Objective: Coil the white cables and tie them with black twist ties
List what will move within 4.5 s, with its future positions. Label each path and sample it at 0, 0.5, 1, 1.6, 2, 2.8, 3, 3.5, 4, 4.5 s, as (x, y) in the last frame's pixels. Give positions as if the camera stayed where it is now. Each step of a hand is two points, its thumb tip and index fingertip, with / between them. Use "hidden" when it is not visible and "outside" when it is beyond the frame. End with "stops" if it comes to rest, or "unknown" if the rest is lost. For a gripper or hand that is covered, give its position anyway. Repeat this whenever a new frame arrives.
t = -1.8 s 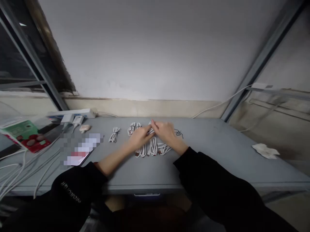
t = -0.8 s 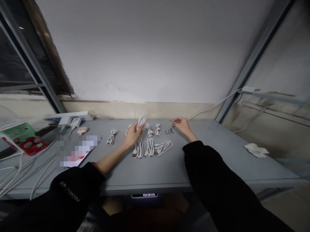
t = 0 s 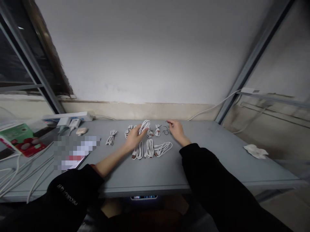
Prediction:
coiled white cable: (143, 128) (148, 131) (148, 130) (146, 126) (147, 128) (148, 128) stops
black twist tie: (168, 122) (153, 129) hidden hidden hidden (148, 129) stops
left hand: (148, 129)/(145, 133) (154, 136)/(149, 133) (150, 131)/(146, 134) (148, 127)/(148, 132) (150, 127)/(150, 133) (149, 125)/(148, 133) (149, 127)/(149, 130) (148, 129)/(149, 130) (149, 128)/(151, 129) (151, 132)/(152, 130)
right hand: (169, 123)/(165, 121) (151, 128)/(153, 127) (151, 130)/(150, 128) (149, 129)/(147, 122) (152, 128)/(151, 128) (150, 130)/(147, 130) (151, 132)/(145, 129) (149, 131)/(147, 128) (149, 130)/(150, 125) (150, 130)/(150, 127)

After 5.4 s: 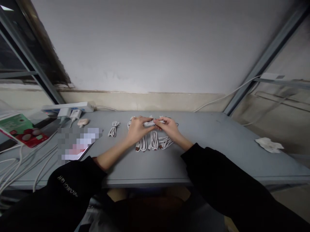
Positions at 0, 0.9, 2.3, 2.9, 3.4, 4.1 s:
coiled white cable: (152, 123) (150, 122) (127, 127) (131, 141) (130, 143) (124, 145)
left hand: (157, 126)/(154, 120) (156, 123)/(155, 121) (133, 126)/(128, 127) (140, 131)/(127, 135) (135, 138)/(133, 135) (140, 134)/(150, 131)
right hand: (153, 120)/(154, 122) (155, 117)/(155, 123) (156, 120)/(155, 123) (152, 127)/(151, 131) (151, 127)/(151, 132) (151, 129)/(150, 134)

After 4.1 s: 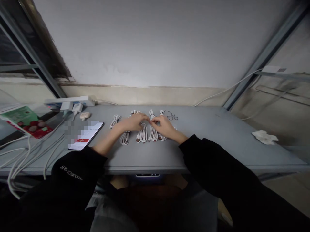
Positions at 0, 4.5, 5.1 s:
coiled white cable: (142, 133) (142, 112) (148, 113)
black twist tie: (170, 114) hidden (165, 104)
left hand: (140, 127)/(150, 124) (149, 113)/(145, 118) (149, 110)/(150, 118)

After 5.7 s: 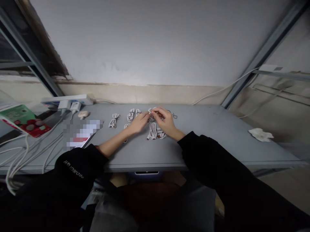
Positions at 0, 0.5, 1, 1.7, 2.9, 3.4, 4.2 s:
left hand: (151, 116)/(154, 119) (152, 115)/(153, 121) (149, 114)/(148, 120) (151, 109)/(148, 119) (151, 108)/(149, 118) (151, 109)/(150, 117) (153, 115)/(153, 109)
right hand: (152, 112)/(150, 114) (151, 113)/(151, 110) (150, 114)/(149, 114) (151, 114)/(151, 113) (152, 110)/(158, 109) (151, 111)/(151, 114) (155, 107)/(155, 113)

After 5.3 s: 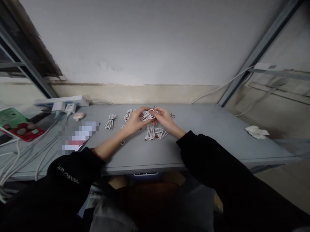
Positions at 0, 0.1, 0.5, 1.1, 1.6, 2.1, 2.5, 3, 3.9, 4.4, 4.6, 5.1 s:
black twist tie: (154, 108) (153, 108) (149, 112) (148, 111) (148, 112) (148, 111) (150, 116) (149, 116) hidden hidden hidden (148, 112)
left hand: (152, 119)/(152, 111) (152, 119)/(152, 111) (153, 120)/(150, 114) (153, 116)/(150, 114) (151, 115)/(149, 113) (151, 114)/(149, 112) (153, 121)/(151, 113) (153, 121)/(151, 111) (151, 122)/(149, 119) (151, 121)/(147, 126) (152, 115)/(144, 122) (149, 110)/(143, 118)
right hand: (148, 110)/(150, 112) (148, 111)/(151, 112) (148, 111)/(153, 110) (149, 109)/(154, 111) (149, 111)/(148, 112) (149, 110)/(149, 112) (149, 113)/(151, 113) (148, 113)/(150, 114) (152, 116)/(149, 117) (149, 114)/(147, 114) (147, 110)/(146, 114) (146, 114)/(143, 115)

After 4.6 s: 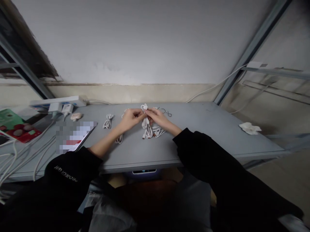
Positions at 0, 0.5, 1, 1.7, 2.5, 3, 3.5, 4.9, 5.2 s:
left hand: (148, 114)/(141, 121) (146, 109)/(140, 117) (147, 110)/(144, 116) stops

